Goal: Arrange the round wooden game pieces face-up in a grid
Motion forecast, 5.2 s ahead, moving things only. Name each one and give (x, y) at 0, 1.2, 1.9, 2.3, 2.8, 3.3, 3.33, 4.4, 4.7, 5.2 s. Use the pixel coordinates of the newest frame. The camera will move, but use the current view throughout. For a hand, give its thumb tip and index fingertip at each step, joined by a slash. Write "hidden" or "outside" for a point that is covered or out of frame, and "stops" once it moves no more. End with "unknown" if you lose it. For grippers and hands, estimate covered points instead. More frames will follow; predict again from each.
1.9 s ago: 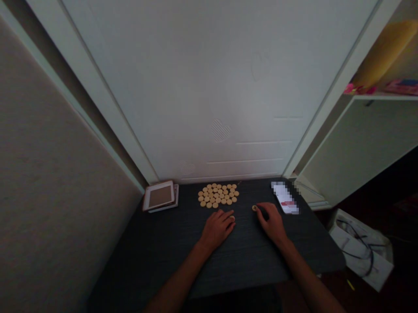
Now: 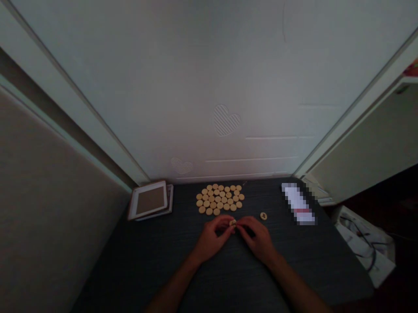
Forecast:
right hand: (240, 229)/(236, 227) (234, 236)/(232, 226) (235, 235)/(230, 225) (235, 234)/(231, 223) (234, 235)/(230, 225) (237, 233)/(231, 222) (237, 233)/(231, 222) (236, 230)/(236, 226) (237, 228)/(237, 228) (247, 223)/(242, 220)

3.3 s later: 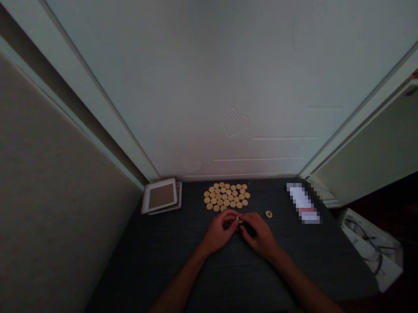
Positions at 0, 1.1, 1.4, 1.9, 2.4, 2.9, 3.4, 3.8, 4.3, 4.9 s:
round wooden piece with black character: (240, 220) (243, 224) (243, 224) (243, 222) (244, 227) (263, 216) stops
left hand: (240, 222)/(240, 217) (243, 231)/(244, 224) (244, 230)/(245, 224) (243, 229)/(244, 222) (243, 232)/(243, 225) (262, 221)/(263, 218) stops
right hand: (244, 228)/(239, 218) (243, 225)/(243, 222) (244, 224)/(243, 224) (253, 220)/(248, 217) (272, 221)/(269, 212) (272, 221)/(269, 215) stops

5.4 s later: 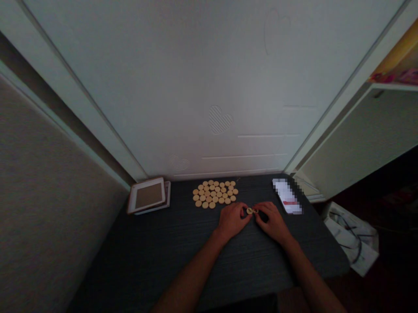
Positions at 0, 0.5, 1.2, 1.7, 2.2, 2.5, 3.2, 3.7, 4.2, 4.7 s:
round wooden piece with red character: (212, 205) (212, 205) (212, 205) (216, 218) (219, 213) (220, 217) stops
left hand: (250, 216)/(249, 211) (251, 217)/(249, 209) (212, 217)/(216, 209) (217, 225)/(219, 214) (221, 216)/(222, 211) (222, 220)/(222, 213) (219, 213)/(220, 212) stops
right hand: (258, 215)/(253, 210) (258, 215)/(253, 209) (233, 225)/(225, 222) (231, 222)/(224, 220) (228, 219)/(220, 212) (224, 223)/(218, 216) stops

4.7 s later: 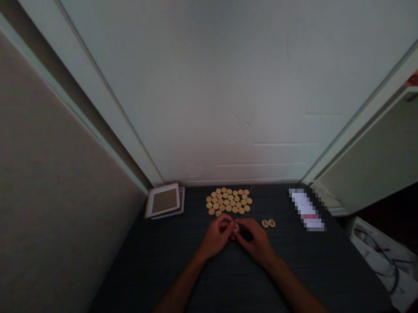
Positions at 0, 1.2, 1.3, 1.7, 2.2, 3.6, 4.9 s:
round wooden piece with red character: (236, 228) (235, 224) (235, 223) (235, 222) (235, 221) (237, 224) (253, 224)
right hand: (238, 234)/(236, 224) (239, 230)/(236, 221) (239, 230)/(236, 221) (242, 228)/(236, 221) (242, 228)/(235, 220) (241, 228)/(239, 221) (254, 232)/(247, 223)

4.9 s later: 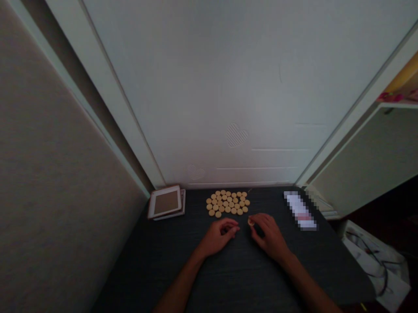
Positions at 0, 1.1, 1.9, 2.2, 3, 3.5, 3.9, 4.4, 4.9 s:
round wooden piece with red character: (218, 214) (218, 214) (218, 214) (218, 214) (218, 214) (220, 221) (231, 229) (238, 233) (238, 238)
left hand: (238, 229)/(239, 226) (238, 230)/(239, 228) (237, 230)/(238, 227) (237, 230)/(238, 227) (221, 227)/(223, 220) (223, 231)/(225, 221) (235, 235)/(237, 228) (239, 235)/(241, 233) (238, 233)/(239, 234)
right hand: (251, 231)/(246, 221) (257, 227)/(255, 218) (269, 229)/(264, 217) (271, 229)/(265, 218) (261, 239)/(254, 233) (248, 239)/(242, 235) (247, 238)/(241, 232) (241, 241)/(239, 235) (239, 244)/(236, 235)

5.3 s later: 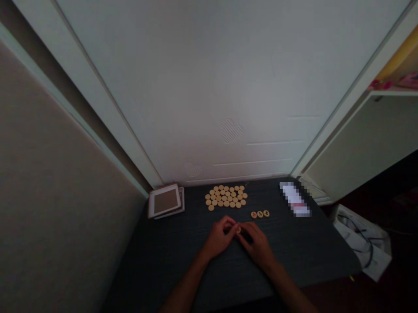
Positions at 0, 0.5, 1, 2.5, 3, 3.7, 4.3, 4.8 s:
round wooden piece with red character: (238, 230) (239, 227) (239, 228) (238, 227) (240, 226) (241, 227) (250, 211) (247, 214)
right hand: (240, 235)/(236, 226) (242, 234)/(238, 224) (241, 235)/(238, 225) (241, 236)/(237, 221) (242, 233)/(238, 222) (243, 234)/(239, 223) (251, 216)/(249, 209) (251, 220)/(245, 210)

